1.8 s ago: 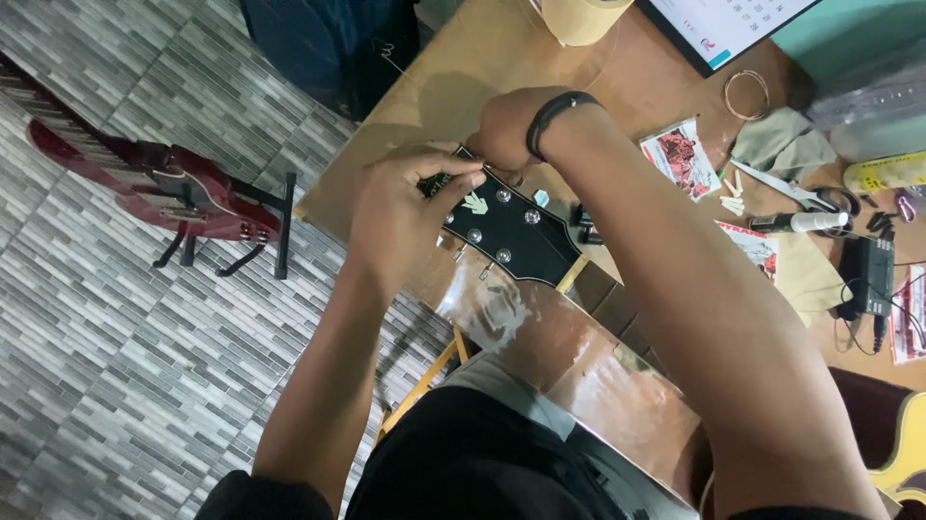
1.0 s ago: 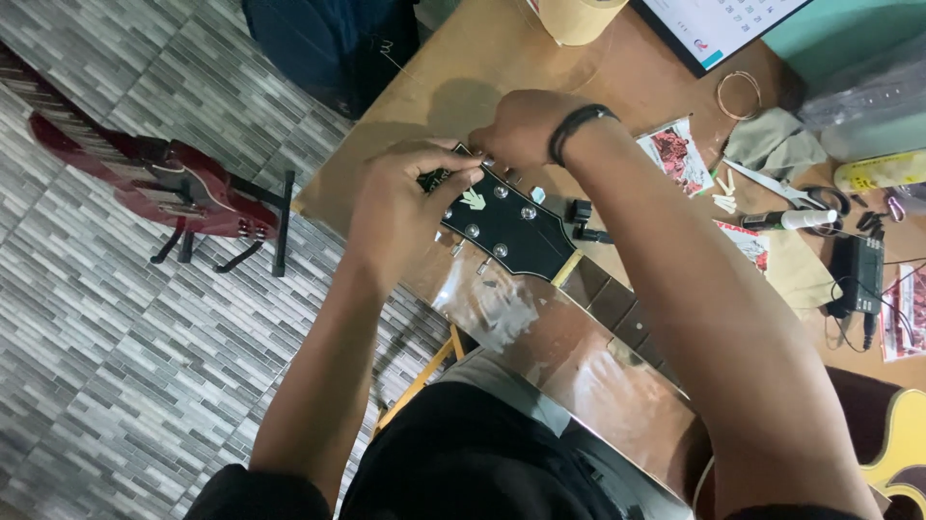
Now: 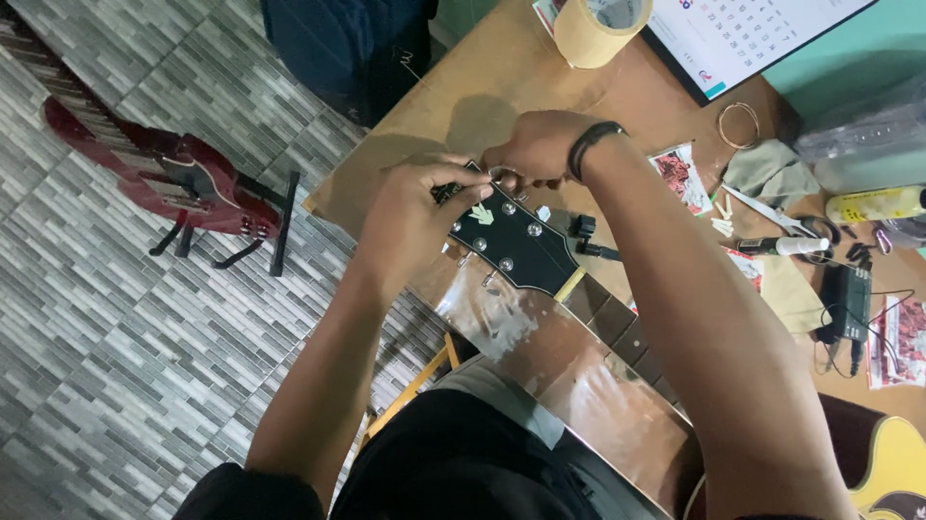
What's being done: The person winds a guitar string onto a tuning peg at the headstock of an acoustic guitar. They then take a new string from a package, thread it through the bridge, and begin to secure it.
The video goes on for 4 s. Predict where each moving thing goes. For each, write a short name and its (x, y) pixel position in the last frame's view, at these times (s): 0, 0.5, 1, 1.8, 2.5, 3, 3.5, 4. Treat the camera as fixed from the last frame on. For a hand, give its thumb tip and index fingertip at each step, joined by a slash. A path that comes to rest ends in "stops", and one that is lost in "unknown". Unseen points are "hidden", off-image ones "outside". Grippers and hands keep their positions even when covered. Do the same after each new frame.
left hand: (476, 186)/(487, 178) (481, 187)/(491, 173) (488, 183)/(495, 173) (495, 185)/(494, 173) (492, 186)/(491, 177) stops
right hand: (480, 162)/(517, 193) (489, 143)/(510, 177) (497, 161)/(533, 188) (487, 157)/(521, 182) (506, 158)/(492, 176) (497, 166)/(499, 177) (529, 167)/(534, 176) (499, 168)/(512, 187)

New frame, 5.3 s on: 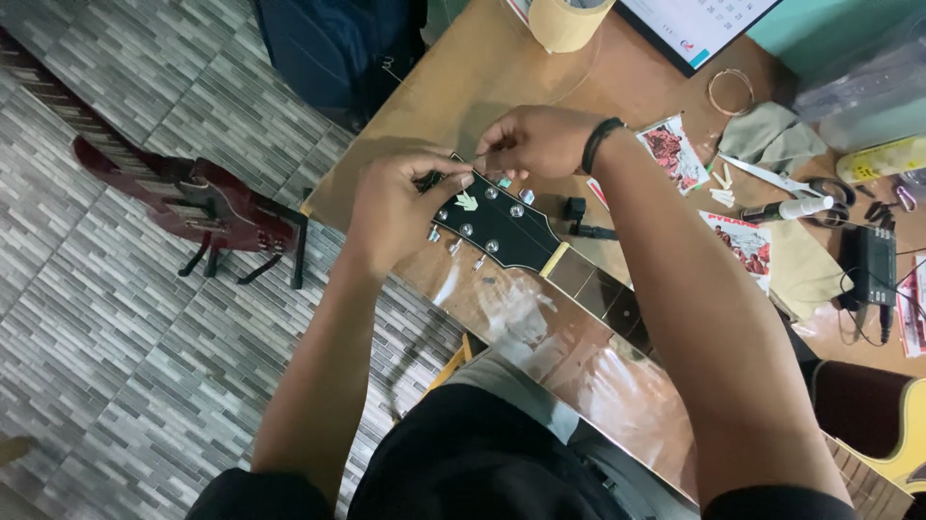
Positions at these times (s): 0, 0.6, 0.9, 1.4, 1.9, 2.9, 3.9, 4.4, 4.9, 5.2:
right hand: (482, 167)/(489, 180) (478, 165)/(483, 162) (489, 133)/(481, 135) (480, 162)/(475, 161) (464, 153)/(492, 178) (472, 148)/(509, 177) (473, 156)/(510, 173) (475, 159)/(472, 162) (474, 151)/(515, 172) (478, 157)/(505, 165)

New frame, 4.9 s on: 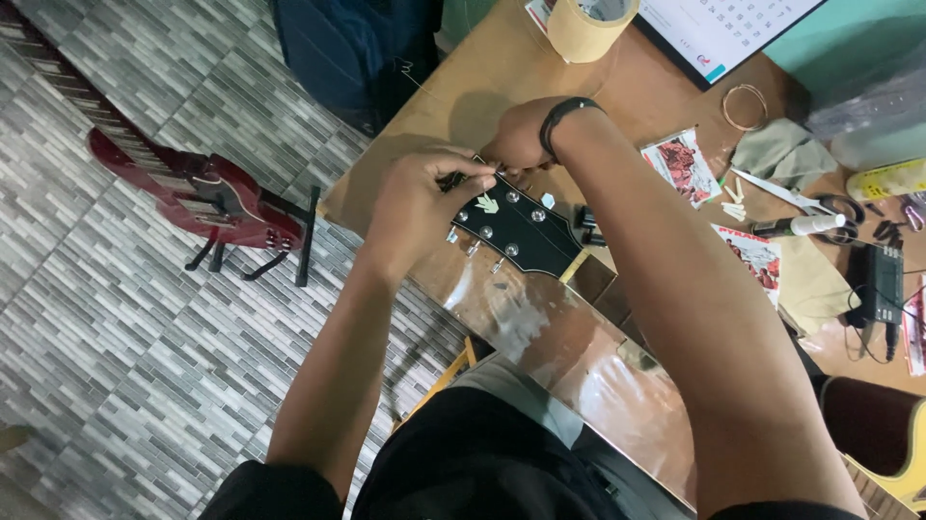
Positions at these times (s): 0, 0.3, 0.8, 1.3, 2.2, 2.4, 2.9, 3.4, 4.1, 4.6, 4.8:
right hand: (489, 156)/(529, 178) (495, 163)/(519, 172) (500, 161)/(521, 182) (487, 158)/(511, 187) (482, 165)/(520, 186) (491, 166)/(512, 182) (484, 155)/(522, 181) (489, 156)/(504, 179) (481, 154)/(516, 184) (494, 162)/(495, 177) (492, 160)/(520, 183)

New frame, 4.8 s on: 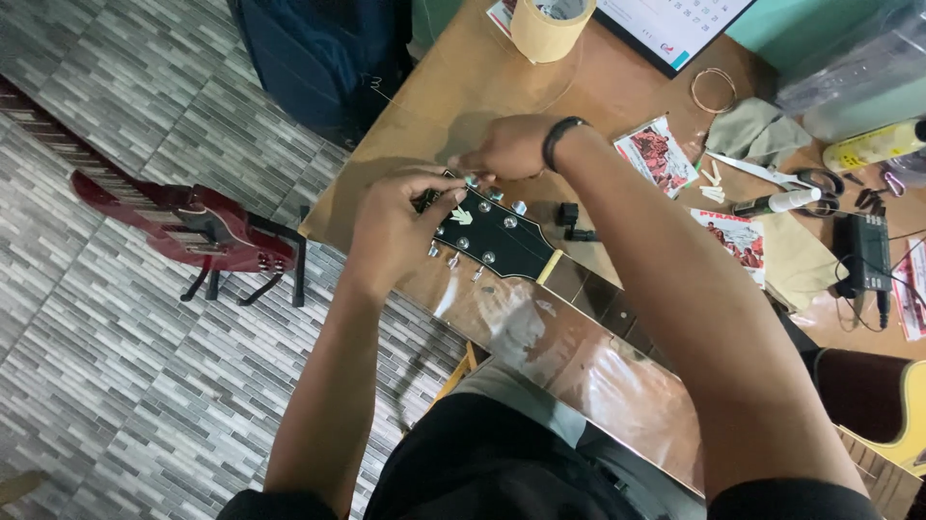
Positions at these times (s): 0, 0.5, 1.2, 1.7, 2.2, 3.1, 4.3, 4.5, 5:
right hand: (466, 168)/(497, 187) (460, 173)/(487, 198) (460, 170)/(497, 192) (468, 178)/(484, 190) (461, 174)/(489, 191) (477, 171)/(471, 178) (475, 162)/(487, 179) (461, 170)/(492, 191) (469, 170)/(479, 190)

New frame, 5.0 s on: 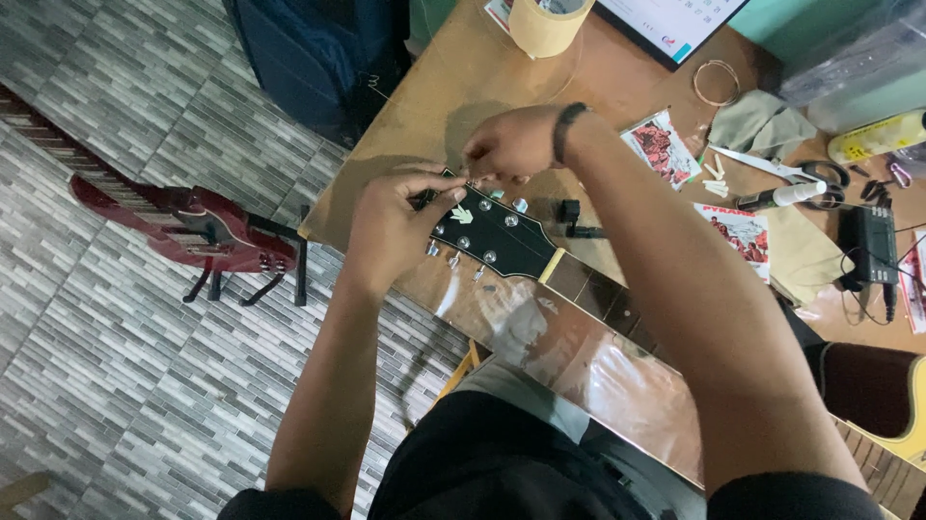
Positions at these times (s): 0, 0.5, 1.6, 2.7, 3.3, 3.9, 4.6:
right hand: (468, 168)/(477, 188) (461, 168)/(496, 190) (489, 176)/(500, 184) (493, 186)/(498, 190) (469, 177)/(485, 193) (456, 171)/(491, 197) (559, 270)/(555, 251)

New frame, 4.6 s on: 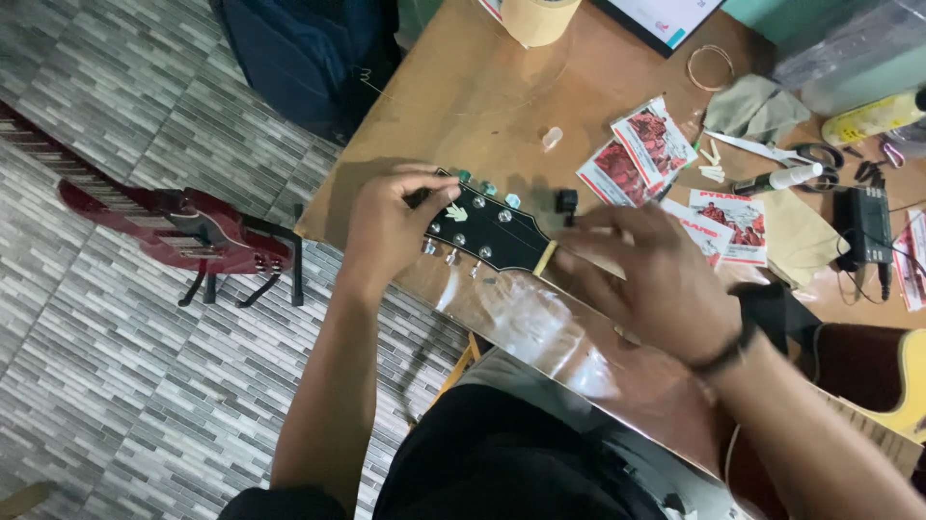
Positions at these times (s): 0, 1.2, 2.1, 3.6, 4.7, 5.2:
left hand: (453, 190)/(457, 176) (456, 188)/(454, 176) (457, 177)/(454, 167) (460, 181)/(458, 181) (540, 274)/(540, 250) (560, 291)/(558, 259)
right hand: (564, 259)/(559, 240) (487, 198)/(495, 168) (632, 287)/(628, 281) (579, 267)/(569, 262) (581, 276)/(568, 270) (594, 282)/(577, 277)

